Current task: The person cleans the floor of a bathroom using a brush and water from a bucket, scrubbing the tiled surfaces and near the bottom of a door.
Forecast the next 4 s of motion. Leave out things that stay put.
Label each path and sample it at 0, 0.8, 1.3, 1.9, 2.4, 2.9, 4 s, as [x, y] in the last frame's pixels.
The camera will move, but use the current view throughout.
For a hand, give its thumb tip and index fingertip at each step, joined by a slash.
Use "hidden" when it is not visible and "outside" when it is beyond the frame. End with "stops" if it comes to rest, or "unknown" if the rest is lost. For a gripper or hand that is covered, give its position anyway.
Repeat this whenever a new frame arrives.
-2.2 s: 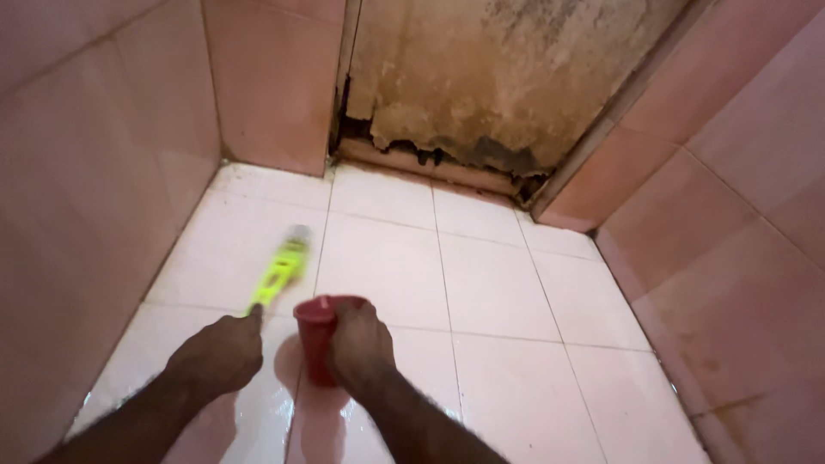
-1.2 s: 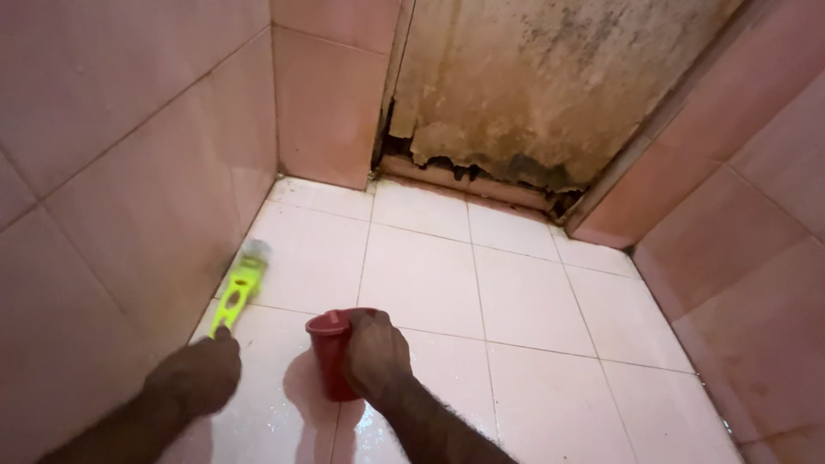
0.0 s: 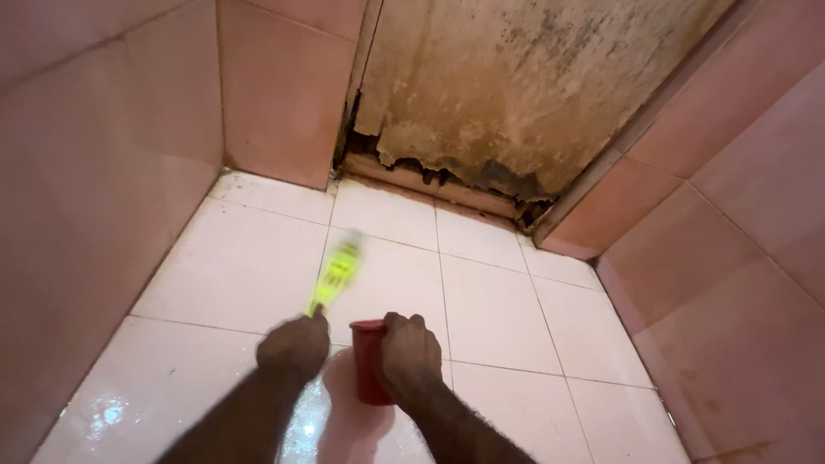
neon yellow scrub brush: [326, 293] [269, 255] [302, 269] [232, 264] [292, 293] [227, 282] [257, 274]
red plastic mug: [371, 362] [358, 332] [357, 323] [350, 343] [343, 338] [351, 342] [359, 354]
left hand: [325, 316]/[312, 342] [264, 290]/[265, 276] [275, 312]/[279, 299] [231, 306]/[224, 295] [233, 345]/[253, 315] [220, 322]/[214, 313] [253, 310]/[247, 302]
right hand: [388, 338]/[390, 332] [371, 312]/[373, 304] [372, 308]/[375, 301] [362, 327]/[371, 315] [356, 341]/[370, 319] [359, 321]/[360, 314] [380, 327]/[368, 327]

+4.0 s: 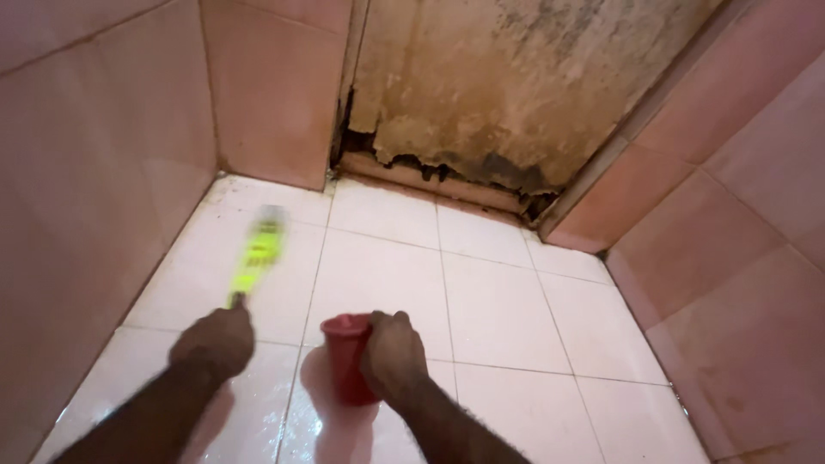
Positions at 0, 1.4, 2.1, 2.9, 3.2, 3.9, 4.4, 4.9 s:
neon yellow scrub brush: [246, 278] [262, 275] [249, 255] [199, 302] [174, 286] [283, 335] [356, 324] [325, 338]
red plastic mug: [349, 357] [385, 329] [386, 335] [312, 354] [256, 403] [227, 455] [245, 328] [258, 333]
left hand: [243, 315]/[238, 307] [259, 317]/[252, 297] [259, 298]/[253, 289] [189, 352]/[183, 354] [173, 337]/[172, 337] [256, 387]/[252, 405] [263, 346]/[229, 335] [282, 351]/[241, 345]
right hand: [370, 328]/[359, 328] [413, 293]/[404, 303] [406, 297]/[387, 307] [299, 332]/[313, 329] [269, 362]/[277, 352] [268, 365]/[252, 369] [355, 378]/[358, 371] [348, 395]/[355, 366]

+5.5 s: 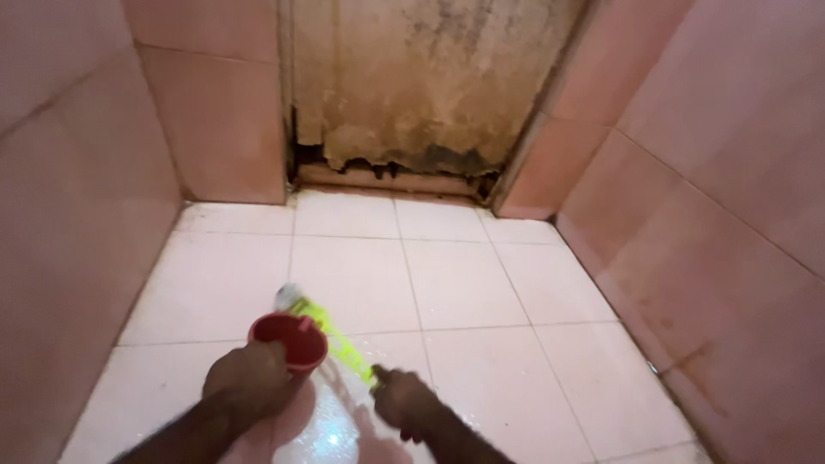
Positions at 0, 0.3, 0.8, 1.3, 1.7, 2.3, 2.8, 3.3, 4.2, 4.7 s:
neon yellow scrub brush: [343, 349] [393, 353] [451, 129] [353, 299] [383, 298] hidden hidden outside outside outside
red plastic mug: [290, 348] [343, 343] [292, 339] [290, 326] [315, 321] [412, 252] [638, 290] outside outside outside
left hand: [309, 365]/[272, 374] [365, 355]/[325, 361] [285, 339]/[263, 346] [296, 307]/[279, 313] [323, 313]/[307, 330] [437, 279]/[427, 289] [602, 333]/[585, 338] outside outside outside
right hand: [378, 389]/[378, 369] [425, 399]/[426, 371] [463, 202]/[475, 170] [384, 341]/[396, 313] [383, 349]/[391, 333] [417, 292]/[415, 296] [621, 326]/[629, 328] outside outside outside

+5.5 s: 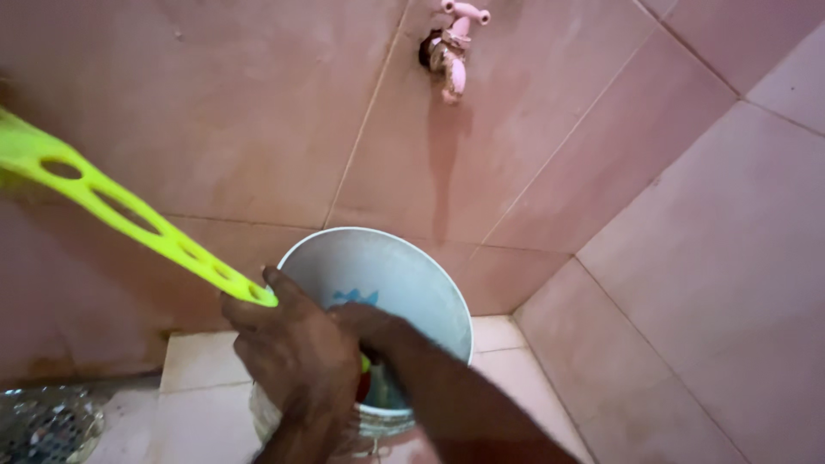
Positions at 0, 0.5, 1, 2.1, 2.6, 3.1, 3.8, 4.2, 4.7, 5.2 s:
neon yellow scrub brush: [148, 226] outside outside hidden hidden hidden hidden hidden hidden hidden
red plastic mug: [365, 380] [337, 290] [19, 244] hidden hidden hidden hidden hidden hidden hidden
left hand: [324, 315]/[263, 275] [195, 346]/[67, 260] outside unknown
right hand: [311, 341]/[329, 347] [354, 282]/[359, 266] [21, 275]/[74, 233] unknown

